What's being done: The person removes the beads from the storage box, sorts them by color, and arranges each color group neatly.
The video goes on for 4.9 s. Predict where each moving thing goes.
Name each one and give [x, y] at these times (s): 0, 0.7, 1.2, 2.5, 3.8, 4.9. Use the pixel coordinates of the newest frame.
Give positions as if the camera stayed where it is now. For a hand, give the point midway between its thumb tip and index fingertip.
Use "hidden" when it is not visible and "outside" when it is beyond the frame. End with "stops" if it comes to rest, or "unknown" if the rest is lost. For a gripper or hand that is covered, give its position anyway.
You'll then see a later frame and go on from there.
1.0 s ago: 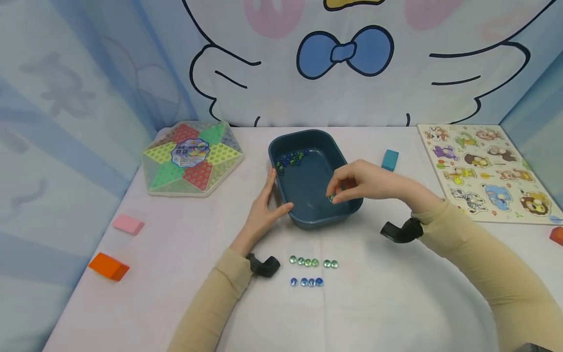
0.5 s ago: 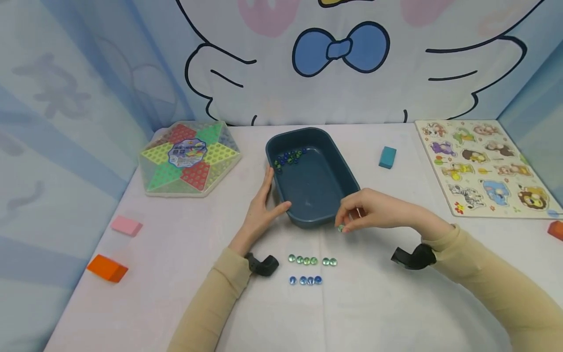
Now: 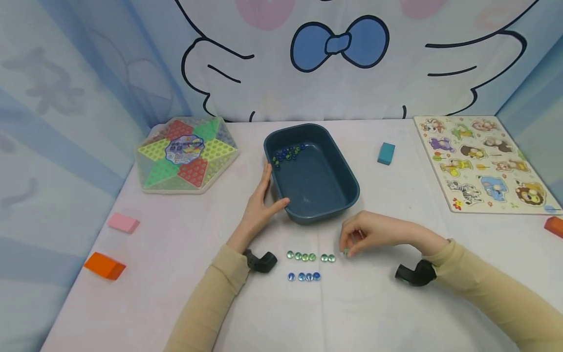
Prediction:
right hand: [346, 254] [342, 261] [341, 259] [335, 237] [281, 165] [283, 159]

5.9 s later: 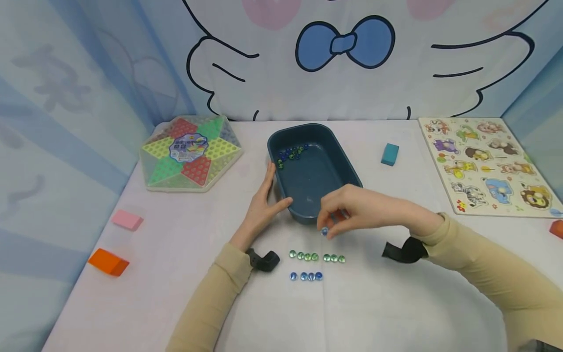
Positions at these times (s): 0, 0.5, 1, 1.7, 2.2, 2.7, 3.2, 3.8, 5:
blue glass bead: [325, 231] [328, 267] [327, 273] stops
right hand: [324, 236] [328, 271] [327, 276] [327, 275] [320, 255] [303, 195] [286, 155] [284, 165] [293, 168]

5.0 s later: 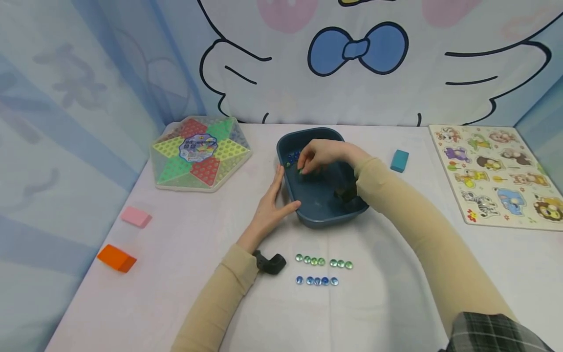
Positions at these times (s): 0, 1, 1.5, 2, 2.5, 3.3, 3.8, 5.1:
green glass bead: [300, 171] [344, 197] [364, 233] [364, 257] [358, 264] stops
right hand: [302, 171] [344, 197] [365, 233] [366, 258] [359, 262] [359, 259] [340, 227] [293, 164]

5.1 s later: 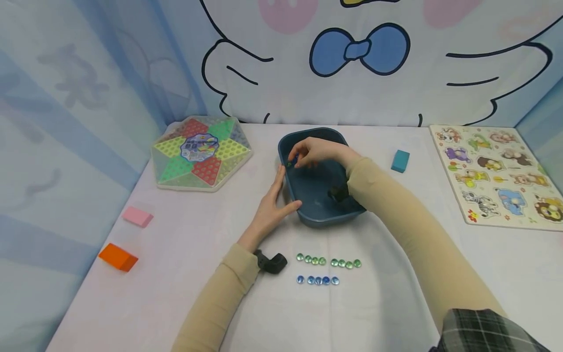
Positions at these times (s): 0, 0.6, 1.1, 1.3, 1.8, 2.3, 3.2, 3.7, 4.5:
green glass bead: hidden hidden [295, 169] [298, 171] [306, 162] [329, 170] [365, 211] [372, 242] [368, 261]
right hand: [294, 164] [291, 166] [297, 171] [299, 171] [307, 165] [329, 171] [366, 214] [373, 243] [368, 264]

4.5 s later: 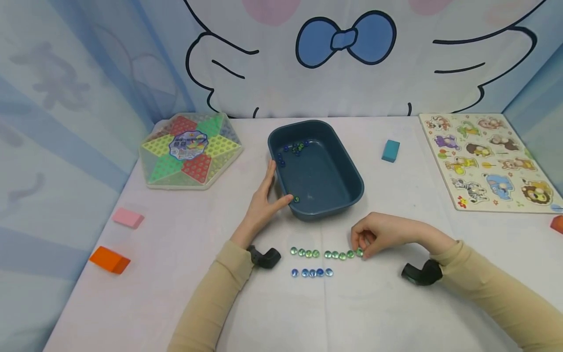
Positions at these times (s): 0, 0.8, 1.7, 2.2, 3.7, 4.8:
green glass bead: [296, 199] [296, 199] [296, 199] [296, 199] [300, 187] [374, 236]
right hand: [360, 255] [360, 244] [302, 180] [298, 198] [305, 189] [375, 237]

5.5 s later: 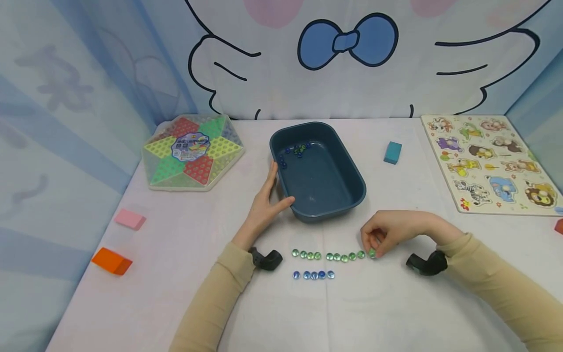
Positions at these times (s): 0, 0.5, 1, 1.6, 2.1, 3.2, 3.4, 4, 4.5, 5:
blue glass bead: [284, 165] [284, 165] [284, 165] [284, 165] [284, 165] [284, 165] [284, 165] [285, 169] [292, 163] [300, 176]
right hand: [372, 254] [371, 254] [372, 254] [371, 239] [325, 189] [289, 165] [288, 166] [288, 169] [295, 164] [303, 178]

